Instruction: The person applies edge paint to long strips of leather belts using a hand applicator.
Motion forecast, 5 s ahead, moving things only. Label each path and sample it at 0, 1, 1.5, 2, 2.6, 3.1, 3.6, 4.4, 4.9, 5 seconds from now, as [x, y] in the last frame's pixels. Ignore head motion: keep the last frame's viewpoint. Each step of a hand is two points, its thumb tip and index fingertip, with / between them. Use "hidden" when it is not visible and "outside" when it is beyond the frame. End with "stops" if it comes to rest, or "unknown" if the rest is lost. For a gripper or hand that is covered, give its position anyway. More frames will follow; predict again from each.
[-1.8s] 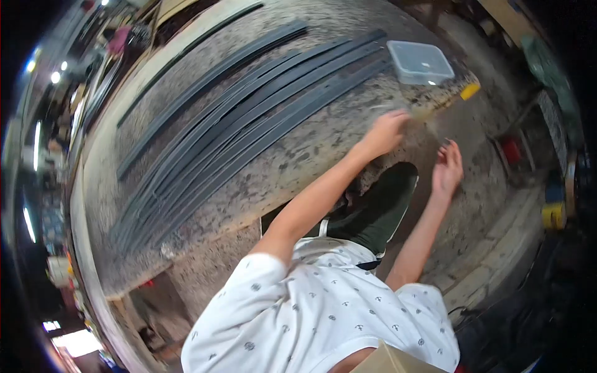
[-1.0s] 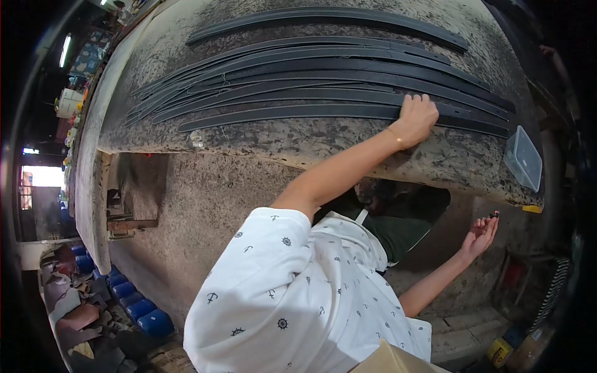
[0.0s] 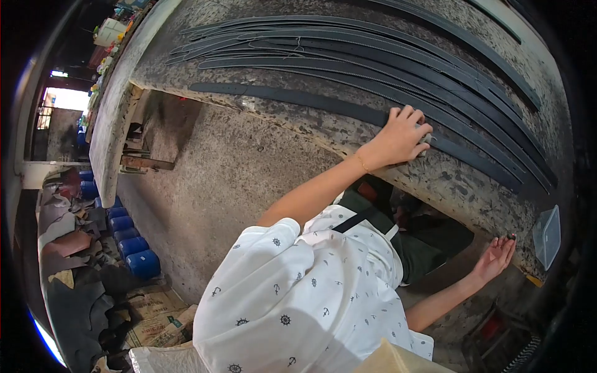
grey cloth rag: [425, 138] [288, 73] stops
small curved green stick with glowing tip: [511, 237] [387, 93] [382, 94] [385, 92] [404, 100] [351, 77] [302, 96] [303, 97] [308, 87] [308, 86]
left hand: [426, 148]/[430, 131] [333, 103]/[333, 92] [313, 112]/[313, 107] [307, 100]/[314, 92] [299, 104]/[299, 100] [299, 113]/[303, 107] [298, 130]/[304, 124] [296, 132]/[300, 127] [282, 99]/[281, 92] [282, 99]/[280, 95]
right hand: [511, 244]/[512, 236] [389, 95]/[388, 90] [383, 96]/[383, 90] [388, 94]/[386, 88] [407, 100]/[407, 95] [352, 81]/[354, 76] [308, 97]/[307, 93] [308, 98]/[308, 94] [312, 88]/[312, 84] [312, 88]/[312, 84]

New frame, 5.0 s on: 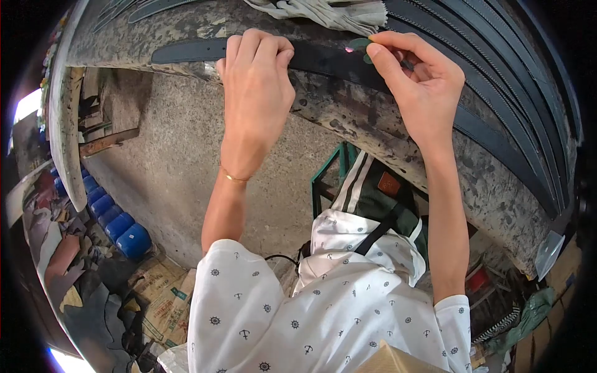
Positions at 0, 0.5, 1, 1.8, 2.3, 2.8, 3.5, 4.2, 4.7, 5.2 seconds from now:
dark leather belt strip: [382, 77] [382, 77] [382, 77] [382, 77] [382, 77] [382, 77] [382, 77] [515, 193] [532, 248] [532, 248]
grey cloth rag: [322, 12] [322, 12] [322, 12] [322, 12] [252, 36] [288, 43] [405, 68] [522, 170] [538, 122] [526, 115]
small curved green stick with glowing tip: [359, 43] [335, 41] [285, 51] [301, 27] [523, 129] [538, 138] [532, 227] [516, 258] [525, 256] [534, 209]
left hand: [287, 57]/[283, 50] [279, 109]/[274, 104] [292, 120]/[287, 114] [229, 55]/[224, 45] [249, 57]/[250, 34] [269, 57]/[261, 18] [383, 110]/[373, 63] [511, 188]/[523, 177] [532, 168]/[563, 168] [517, 208]/[520, 205]
right hand: [370, 50]/[368, 40] [344, 47]/[342, 38] [296, 54]/[295, 45] [309, 31]/[308, 23] [525, 135]/[526, 121] [540, 148]/[540, 137] [534, 233]/[539, 226] [516, 261]/[520, 256] [525, 260]/[528, 254] [537, 210]/[537, 201]

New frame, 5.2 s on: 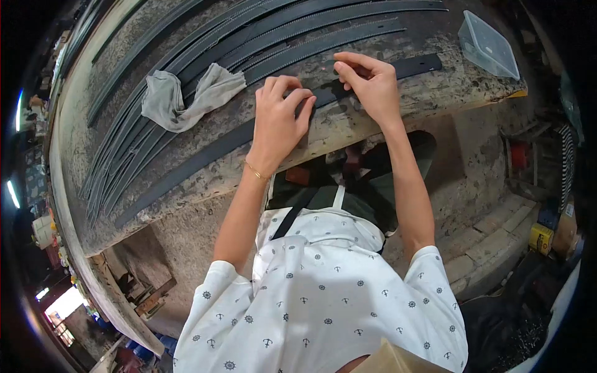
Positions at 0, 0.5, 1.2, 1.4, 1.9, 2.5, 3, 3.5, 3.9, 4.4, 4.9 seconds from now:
dark leather belt strip: [244, 133] [244, 133] [244, 133] [244, 133] [244, 133] [244, 133] [244, 133] [244, 133] [305, 106] [299, 108] [258, 131]
grey cloth rag: [189, 101] [189, 101] [228, 31] [236, 9] outside [274, 90] [351, 73] [195, 126] [276, 94] [279, 83] [298, 84]
small curved green stick with glowing tip: [340, 67] [330, 82] [344, 64] [361, 54] [516, 88] [543, 258] [388, 29] [424, 47] [448, 101] [461, 109] [448, 104]
left hand: [311, 99]/[308, 95] [310, 106]/[309, 105] [261, 87]/[251, 72] [254, 31]/[232, 5] outside [259, 89]/[239, 99] [360, 100]/[353, 69] [193, 147]/[191, 137] [272, 118]/[271, 104] [281, 103]/[273, 77] [312, 103]/[311, 79]
right hand: [338, 64]/[335, 59] [334, 78]/[331, 72] [346, 64]/[344, 60] [364, 52]/[361, 47] [508, 96]/[522, 103] [536, 267]/[563, 251] [392, 26]/[396, 17] [430, 50]/[427, 45] [454, 103]/[457, 116] [464, 110]/[465, 110] [462, 110]/[458, 108]

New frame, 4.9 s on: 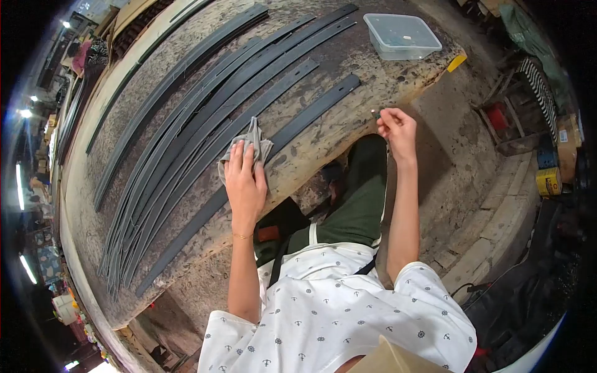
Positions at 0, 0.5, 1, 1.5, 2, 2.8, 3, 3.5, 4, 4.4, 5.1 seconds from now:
dark leather belt strip: [222, 196] [219, 203] [216, 205] [219, 204] [234, 184] [239, 181] [239, 181] [237, 183] [236, 185] [236, 186] [233, 190]
grey cloth rag: [246, 149] [214, 192] [233, 156] stops
small curved green stick with glowing tip: [377, 113] [401, 114] [390, 108] [356, 98] [323, 105] [324, 108] [323, 112] [324, 108] [320, 120] [319, 124] [324, 108]
left hand: [258, 162]/[251, 144] [224, 202]/[212, 189] [303, 135]/[292, 123] [319, 130]/[311, 126] [314, 133]/[312, 130] [315, 133]/[312, 130] [316, 136]/[312, 132] [315, 132]/[312, 129] [315, 136]/[312, 131] [315, 136]/[312, 130] [308, 140]/[303, 138]
right hand: [392, 110]/[388, 111] [404, 117]/[404, 107] [394, 112]/[390, 106] [359, 100]/[357, 96] [327, 105]/[325, 102] [331, 107]/[328, 104] [329, 110]/[327, 108] [331, 107]/[327, 104] [327, 119]/[326, 115] [326, 121]/[325, 118] [331, 107]/[328, 104]

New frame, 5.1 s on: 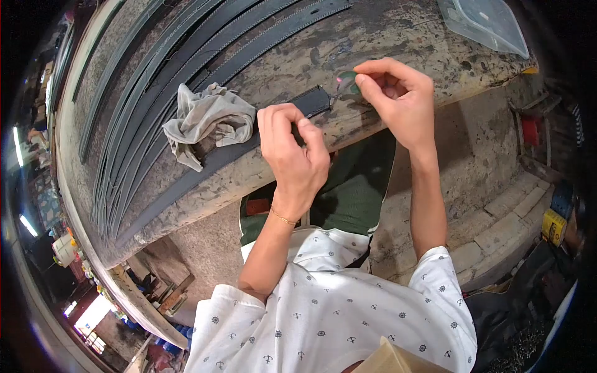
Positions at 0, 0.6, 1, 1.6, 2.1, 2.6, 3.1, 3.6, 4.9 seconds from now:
dark leather belt strip: [207, 166] [208, 166] [209, 166] [209, 166] [209, 165] [223, 157] [223, 157] [223, 157] [206, 163]
grey cloth rag: [209, 121] [209, 121] [209, 121] [209, 121] [209, 121] [213, 115] [302, 89] [203, 85] [203, 85]
small curved green stick with glowing tip: [347, 76] [342, 85] [340, 91] [337, 96] [335, 101] [350, 74] [405, 46] [353, 59] [303, 86]
left hand: [312, 120]/[305, 117] [324, 113]/[322, 107] [325, 115]/[321, 108] [325, 115]/[321, 107] [325, 115]/[321, 109] [208, 120]/[196, 112] [325, 113]/[324, 94] [269, 96]/[267, 79] [289, 95]/[286, 87]
right hand: [358, 79]/[355, 71] [355, 84]/[351, 78] [352, 91]/[350, 85] [350, 96]/[349, 90] [346, 102]/[346, 96] [360, 76]/[356, 70] [414, 50]/[407, 38] [363, 61]/[360, 52] [313, 86]/[313, 79]

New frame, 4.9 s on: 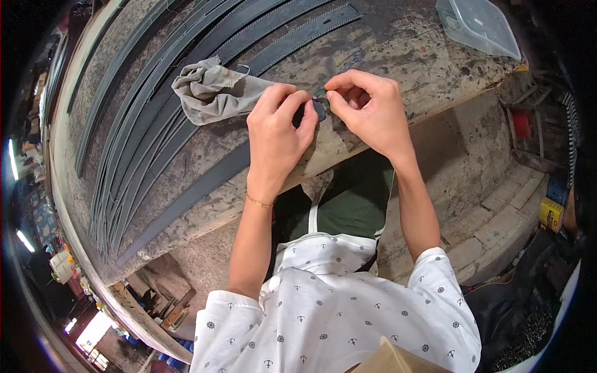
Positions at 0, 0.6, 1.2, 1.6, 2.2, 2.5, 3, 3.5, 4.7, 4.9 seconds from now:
dark leather belt strip: [219, 173] [218, 174] [196, 192] stops
grey cloth rag: [219, 91] [219, 91] [240, 93] [218, 103] [223, 103] [231, 107] [315, 86] [288, 87] [243, 103] [243, 103]
small curved green stick with glowing tip: [322, 94] [318, 94] [358, 61] [334, 82] [317, 94] [320, 94] [363, 59] [386, 48] [344, 87] [335, 99]
left hand: [307, 103]/[304, 95] [308, 104]/[303, 98] [252, 106]/[250, 97] [242, 122]/[230, 121] [234, 123]/[215, 103] [233, 124]/[218, 117] [322, 127]/[331, 93] [271, 102]/[271, 78] [306, 127]/[296, 112] [303, 124]/[296, 113]
right hand: [332, 94]/[331, 87] [328, 95]/[329, 89] [366, 67]/[363, 60] [345, 80]/[343, 74] [329, 93]/[327, 86] [331, 93]/[329, 86] [368, 66]/[368, 52] [391, 56]/[392, 42] [353, 84]/[351, 80] [344, 96]/[341, 93]

